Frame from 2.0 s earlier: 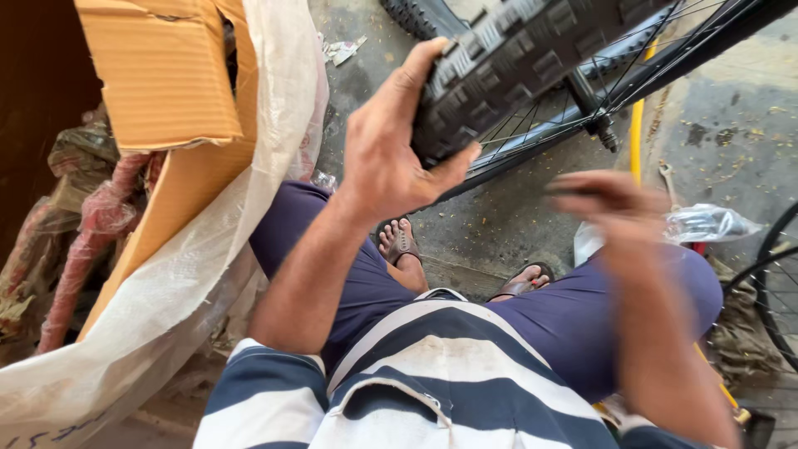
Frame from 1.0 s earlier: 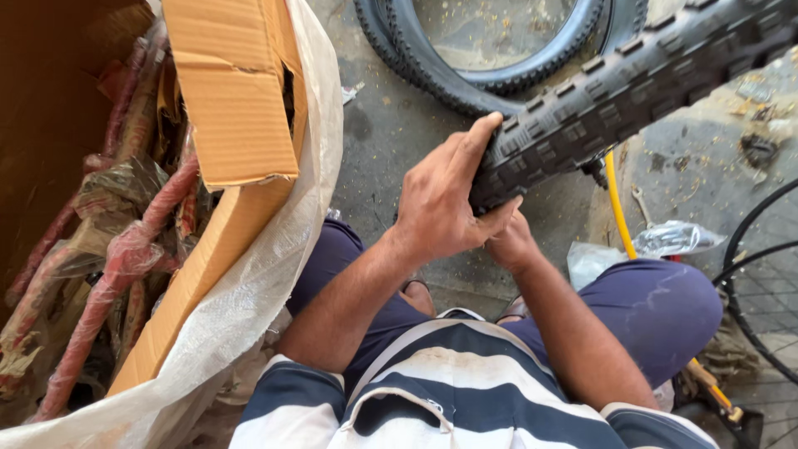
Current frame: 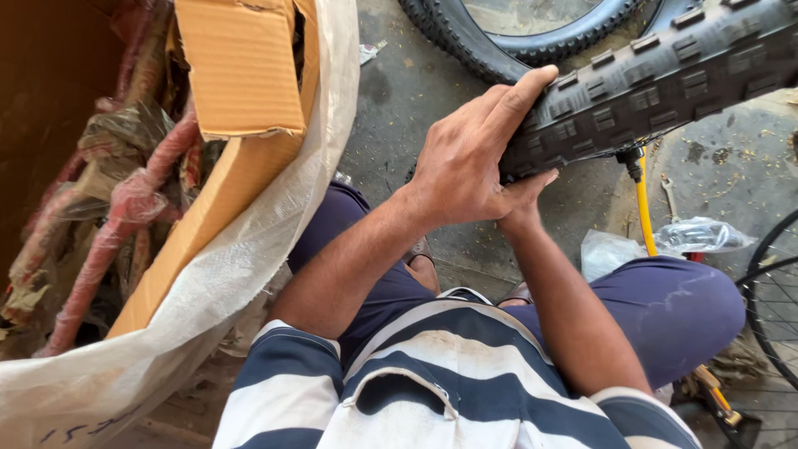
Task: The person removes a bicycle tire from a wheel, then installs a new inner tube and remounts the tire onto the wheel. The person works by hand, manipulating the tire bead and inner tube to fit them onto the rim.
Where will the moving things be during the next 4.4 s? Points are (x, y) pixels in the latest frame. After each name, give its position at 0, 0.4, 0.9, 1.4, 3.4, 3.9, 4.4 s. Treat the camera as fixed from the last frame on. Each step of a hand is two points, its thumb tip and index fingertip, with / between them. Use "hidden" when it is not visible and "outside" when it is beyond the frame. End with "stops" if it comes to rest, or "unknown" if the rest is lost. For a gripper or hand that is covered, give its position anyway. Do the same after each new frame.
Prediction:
bicycle wheel with knobby black tire: (642, 94) (651, 92) (668, 87) (678, 83) (600, 54) outside outside
left hand: (547, 173)/(544, 60) (549, 163)/(547, 51) (559, 152)/(569, 37) (559, 151)/(583, 28) unknown
right hand: (509, 171)/(500, 136) (489, 169)/(493, 131) (486, 158)/(490, 127) (474, 161)/(467, 139) (777, 134)/outside (508, 200)/(526, 160) (549, 238)/(571, 205)

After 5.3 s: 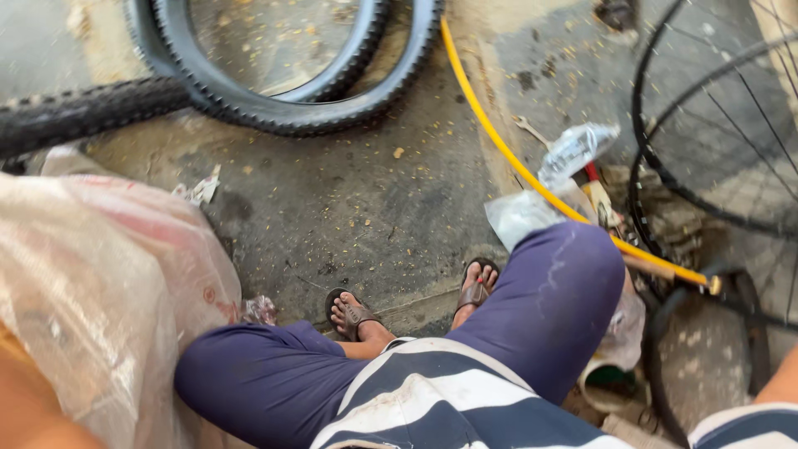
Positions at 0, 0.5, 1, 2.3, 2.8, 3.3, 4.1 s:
bicycle wheel with knobby black tire: (81, 118) (65, 123) outside stops
spoked wheel rim with red rim tape: (742, 193) (719, 185) (661, 162) (176, 201) (198, 223) outside outside
knobby black bicycle tire: (299, 69) (299, 69) (299, 69) (325, 56) (322, 45) (359, 94) (460, 230)
left hand: (78, 149)/(54, 141) (163, 131)/(134, 121) (334, 215)/(264, 118) (255, 324)/(203, 286) (247, 347)/(217, 315) (162, 328)/(106, 293) (373, 259)/(348, 243)

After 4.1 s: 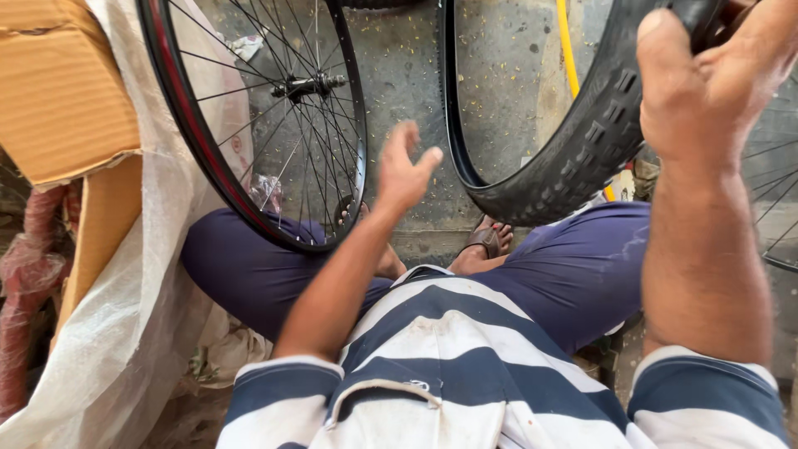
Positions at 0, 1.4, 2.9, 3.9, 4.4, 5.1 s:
knobby black bicycle tire: (574, 118) (579, 6) (593, 163) (650, 39) (658, 69) (610, 152)
left hand: (437, 151)/(415, 128) outside (474, 179)/(485, 194) outside outside (316, 21)/outside
right hand: (625, 47)/outside (491, 94)/(461, 88) (686, 130)/(752, 51) outside outside (693, 115)/(755, 29)

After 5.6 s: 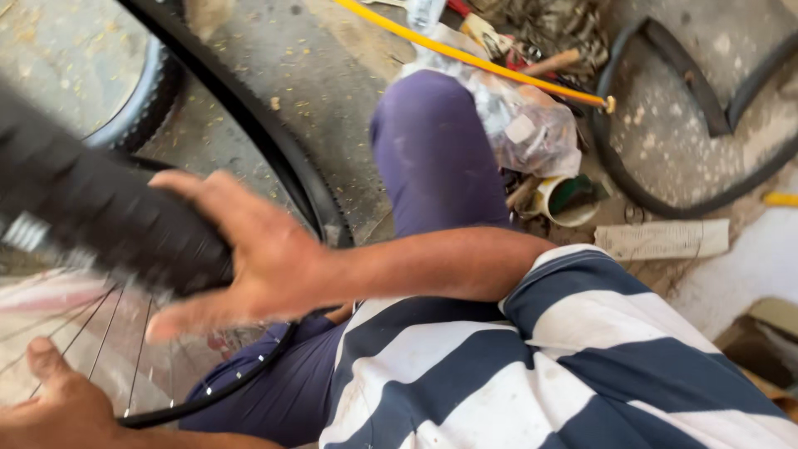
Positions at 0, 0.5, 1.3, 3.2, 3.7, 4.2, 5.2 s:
spoked wheel rim with red rim tape: (143, 331) (152, 242) (59, 390) hidden hidden (183, 279) (138, 207)
knobby black bicycle tire: (162, 175) (238, 213) (318, 165) (351, 236) (364, 229) (291, 205) (270, 143)
left hand: (59, 367)/(39, 408) (56, 349)/(23, 368) (63, 335)/outside unknown
right hand: (171, 340)/(172, 184) (182, 400)/(185, 273) (330, 176)/(320, 103) (380, 278)/(341, 206) (387, 243)/(359, 185) (322, 263)/(301, 180) (259, 106)/(233, 85)

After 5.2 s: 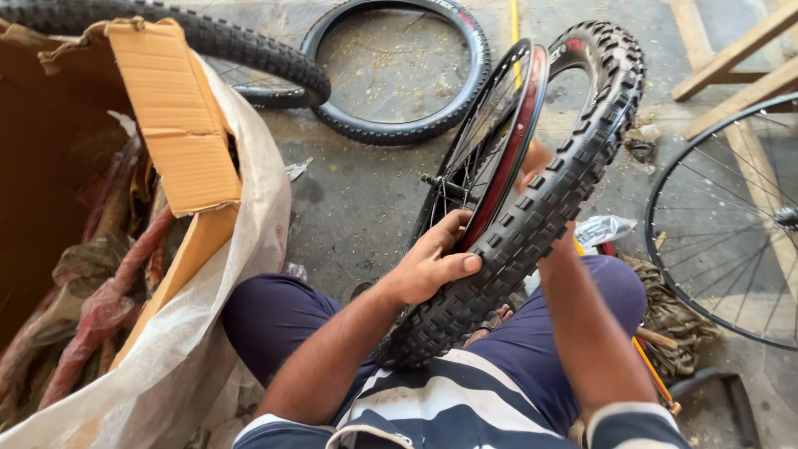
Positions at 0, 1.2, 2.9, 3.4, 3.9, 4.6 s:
spoked wheel rim with red rim tape: (486, 168) (466, 161) hidden (534, 168) (513, 185) (475, 196)
knobby black bicycle tire: (536, 206) (497, 185) (469, 228) (517, 155) (542, 141) (489, 156)
left hand: (476, 259)/(486, 220) (448, 284)/(459, 252) (351, 328)/(389, 274) (449, 237)/(401, 135) (450, 140)/(474, 64) (430, 171)/(440, 99)
right hand: (533, 190)/(527, 172) (535, 141)/(511, 125) (535, 153)/(530, 146) (454, 160)/(455, 154) (406, 180)/(410, 171) (517, 158)/(526, 128)

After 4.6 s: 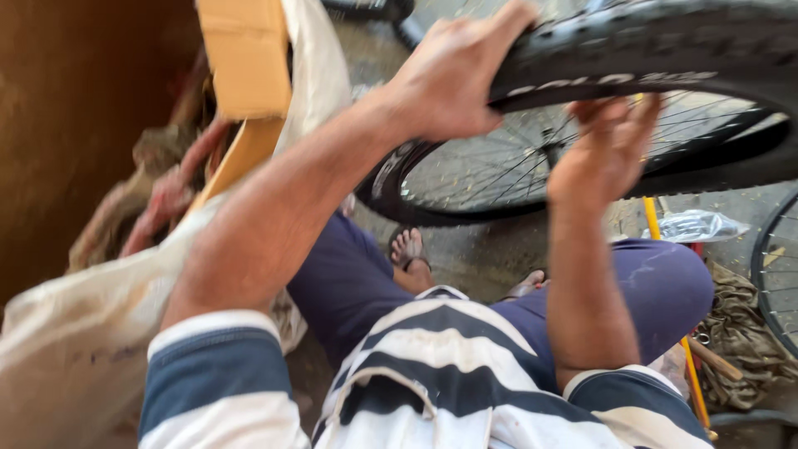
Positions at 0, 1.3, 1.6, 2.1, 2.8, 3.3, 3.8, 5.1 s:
spoked wheel rim with red rim tape: (542, 152) (583, 163) (559, 172) (553, 176) (588, 160) (592, 170) (574, 176) (509, 187)
knobby black bicycle tire: (574, 106) (639, 124) (600, 123) (589, 138) (636, 122) (673, 130) (648, 142) (459, 174)
left hand: (495, 112)/(527, 19) (503, 134)/(542, 52) (512, 125)/(553, 47) (509, 140)/(556, 61) (582, 151)/(585, 44) (607, 148)/(584, 58) (623, 133)/(592, 59) (522, 128)/(522, 141)
right hand: (609, 114)/(635, 77) (554, 130)/(630, 93) (559, 128)/(638, 95) (571, 129)/(650, 97) (579, 122)/(662, 85) (614, 123)/(679, 76) (598, 111)/(605, 107) (648, 134)/(607, 130)

